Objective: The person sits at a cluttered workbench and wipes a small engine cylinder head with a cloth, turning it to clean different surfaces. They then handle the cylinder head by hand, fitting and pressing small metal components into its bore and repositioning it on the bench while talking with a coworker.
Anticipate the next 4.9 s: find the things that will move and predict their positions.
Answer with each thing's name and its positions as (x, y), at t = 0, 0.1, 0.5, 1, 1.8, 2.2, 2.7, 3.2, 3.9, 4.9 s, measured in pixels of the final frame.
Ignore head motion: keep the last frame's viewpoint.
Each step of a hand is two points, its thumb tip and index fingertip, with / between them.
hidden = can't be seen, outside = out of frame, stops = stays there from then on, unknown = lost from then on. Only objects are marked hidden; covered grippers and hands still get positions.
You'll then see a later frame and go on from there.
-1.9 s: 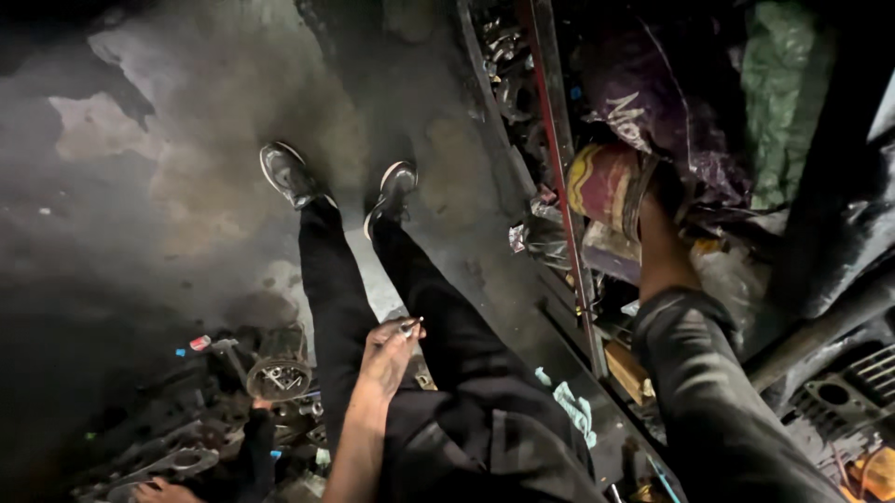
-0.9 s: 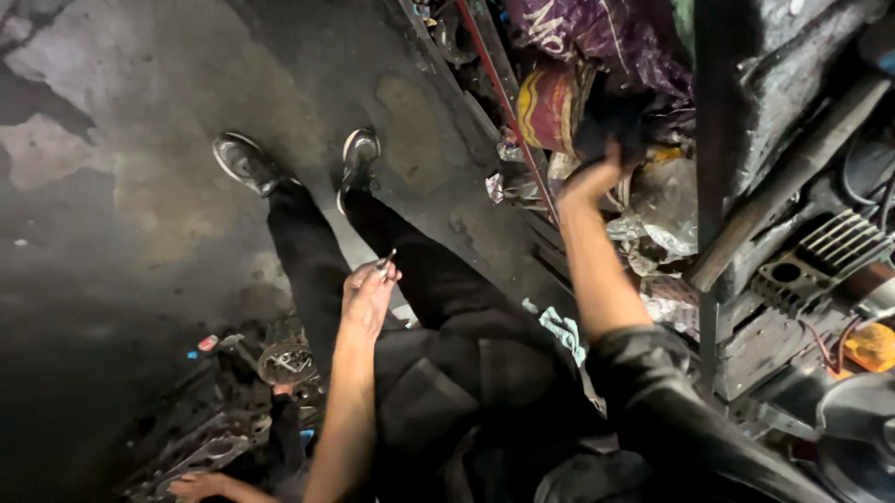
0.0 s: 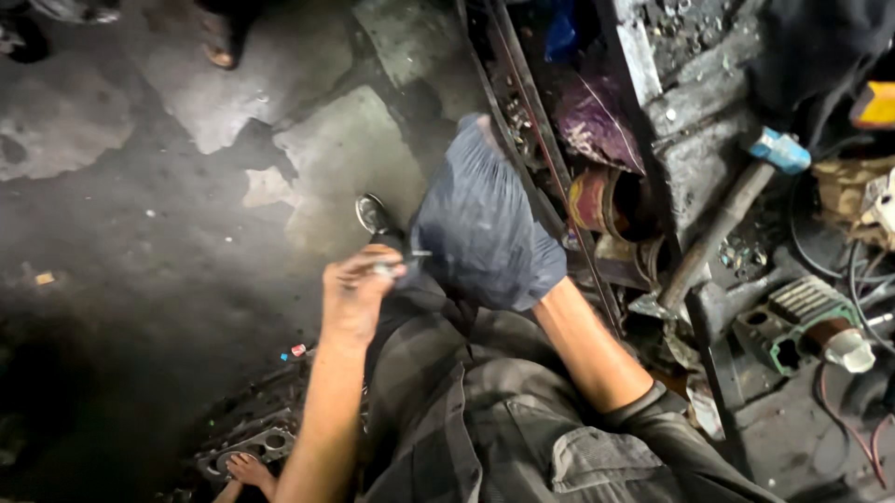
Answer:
small metal engine valve: (397, 263) (446, 256) hidden hidden (422, 127) (349, 159) (616, 100) outside outside outside
dark blue-grey ribbed rag: (482, 224) (466, 216) (458, 175) (546, 152) (547, 124) (371, 225) (532, 155) outside outside outside
left hand: (393, 277)/(393, 260) (423, 276)/(419, 254) (457, 234)/(442, 209) (529, 196)/(518, 163) (399, 166)/(386, 120) (337, 196)/(335, 130) (391, 171)/(393, 157) outside outside outside
right hand: (466, 228)/(455, 202) (464, 224)/(452, 203) (485, 200)/(472, 184) (567, 145)/(550, 118) (551, 122)/(531, 87) (413, 164)/(392, 140) (591, 135)/(589, 109) outside outside outside

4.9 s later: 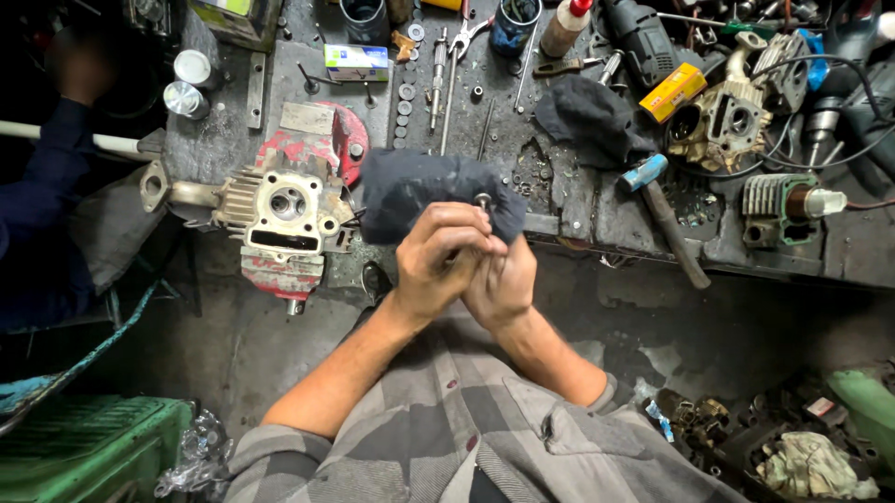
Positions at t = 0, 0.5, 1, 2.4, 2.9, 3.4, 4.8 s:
small metal engine valve: (484, 203) (482, 211) (479, 210) (302, 111) stops
dark blue-grey ribbed rag: (427, 184) (428, 196) (434, 186) (446, 244) (449, 217) (427, 268) (396, 231)
left hand: (487, 239)/(483, 240) (481, 248)/(490, 250) (483, 240)/(480, 242) (380, 190)/(377, 139) (419, 248)/(422, 211) (433, 276)/(430, 258) (423, 262)/(445, 243)
right hand: (507, 223)/(484, 227) (489, 232)/(479, 230) (483, 233)/(477, 228) (502, 226)/(455, 212) (494, 228)/(500, 194) (472, 274)/(455, 234) (372, 187)/(334, 184)

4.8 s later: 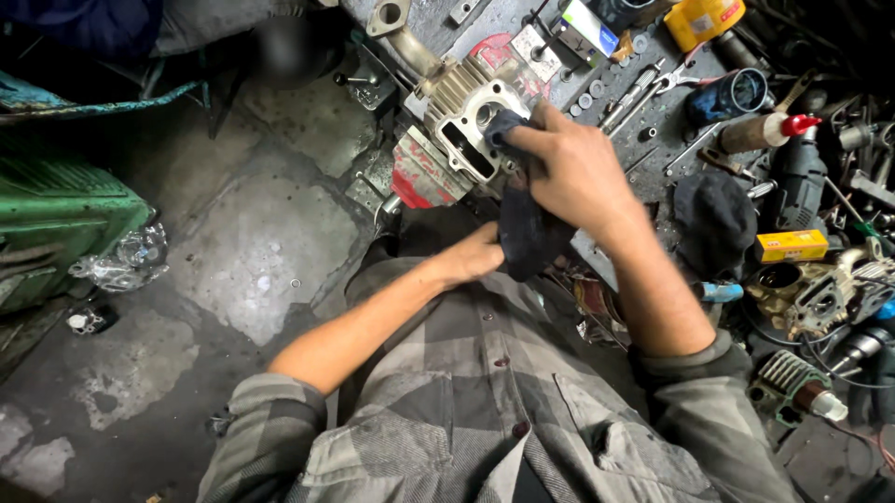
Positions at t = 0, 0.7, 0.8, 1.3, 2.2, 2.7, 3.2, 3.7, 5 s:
dark blue-grey ribbed rag: (526, 210) (546, 202) (540, 217) (548, 189) (514, 221) (514, 220) (495, 211) (528, 227) (519, 225)
left hand: (523, 250)/(545, 245) (526, 253)/(543, 245) (524, 250)/(539, 242) (504, 244)/(526, 240) (507, 249)/(522, 245) (497, 246)/(514, 239) (487, 260)/(509, 230) (502, 266)/(521, 248) (494, 248)/(505, 243)
right hand: (546, 161)/(516, 135) (543, 154)/(536, 123) (534, 157)/(515, 129) (573, 148)/(548, 115) (532, 176)/(515, 148) (519, 166)/(523, 142) (510, 173)/(502, 144) (563, 202)/(547, 156) (503, 203)/(539, 144)

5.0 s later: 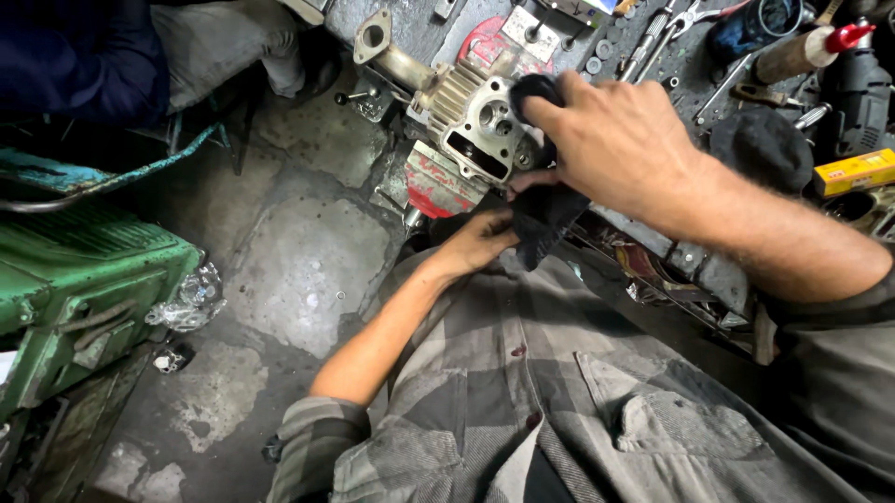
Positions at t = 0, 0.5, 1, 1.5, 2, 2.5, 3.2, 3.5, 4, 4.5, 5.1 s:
dark blue-grey ribbed rag: (543, 207) (553, 175) (586, 206) (688, 134) stops
light teal cloth: (582, 291) (582, 291) (582, 291) (582, 291) (591, 333) (607, 271) (632, 251) (598, 236) (584, 253) (556, 239) (579, 209)
left hand: (521, 235)/(532, 227) (515, 234)/(522, 223) (556, 225)/(568, 209) (563, 234)/(571, 235) (571, 240)/(578, 244) (598, 268)/(612, 240) (569, 249)/(550, 244) (570, 263)/(558, 256) (574, 236)/(567, 234) (560, 264)/(574, 259) (550, 253)/(562, 239)
right hand: (519, 197)/(546, 128) (581, 154)/(546, 125) (583, 235)/(599, 193) (626, 251)/(631, 233) (589, 332)/(598, 315) (632, 294)/(624, 280) (688, 251)/(663, 254) (602, 245)/(610, 226) (584, 289)/(586, 255) (557, 227)/(542, 210) (575, 117)/(550, 96)

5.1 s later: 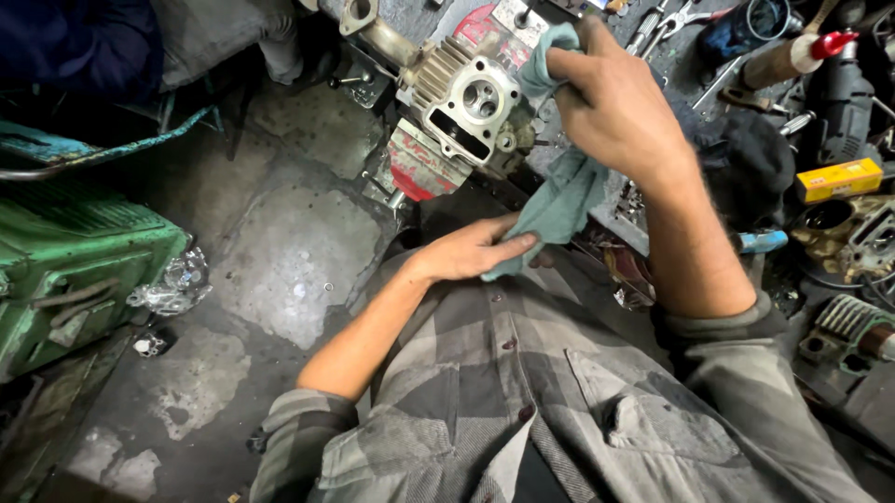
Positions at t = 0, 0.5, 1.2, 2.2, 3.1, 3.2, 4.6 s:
light teal cloth: (559, 196) (543, 193) (521, 198) (542, 219) (522, 167) (525, 199) (522, 171)
left hand: (533, 242)/(547, 232) (535, 236)/(551, 234) (512, 237)/(531, 227) (522, 265)/(514, 239) (522, 253)/(509, 230) (517, 250)/(506, 230) (507, 240)/(510, 224)
right hand: (561, 108)/(537, 86) (562, 120)/(526, 104) (507, 107)/(499, 103) (545, 268)/(533, 236) (532, 160)/(512, 130) (539, 149)/(513, 123) (575, 109)/(549, 85)

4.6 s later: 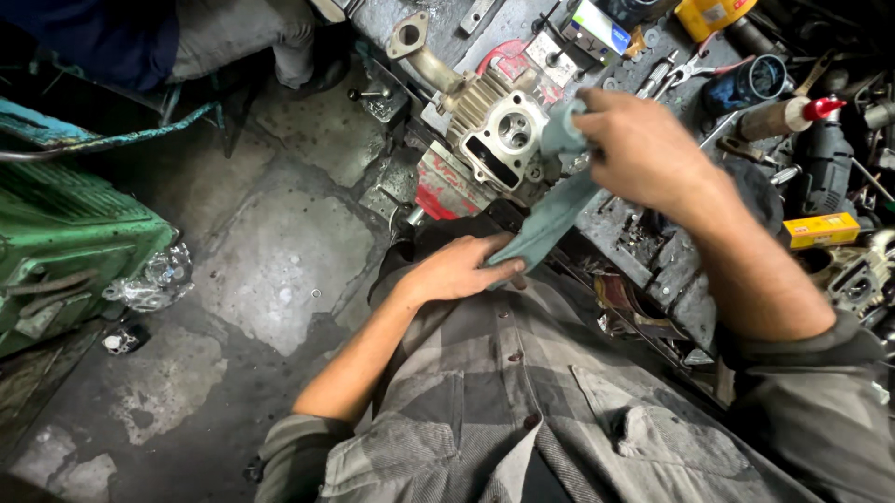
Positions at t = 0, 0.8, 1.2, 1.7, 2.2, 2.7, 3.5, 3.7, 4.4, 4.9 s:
light teal cloth: (552, 210) (531, 216) (555, 204) (550, 214) (510, 238) (531, 209) (527, 215) (539, 208) (517, 226) (563, 261)
left hand: (520, 266)/(520, 250) (508, 263)/(506, 253) (511, 266)/(513, 263) (522, 269)/(528, 264) (507, 262)/(512, 257) (509, 264)/(516, 260) (514, 268)/(525, 268) (508, 265)/(516, 267) (520, 275)/(532, 247) (578, 286)/(564, 268)
right hand: (591, 154)/(569, 131) (564, 165)/(550, 151) (567, 115)/(557, 125) (532, 142)/(522, 147) (530, 175)/(523, 166) (529, 166)/(521, 164) (552, 170)/(540, 148) (567, 156)/(555, 135) (549, 282)/(534, 260) (580, 296)/(596, 246)

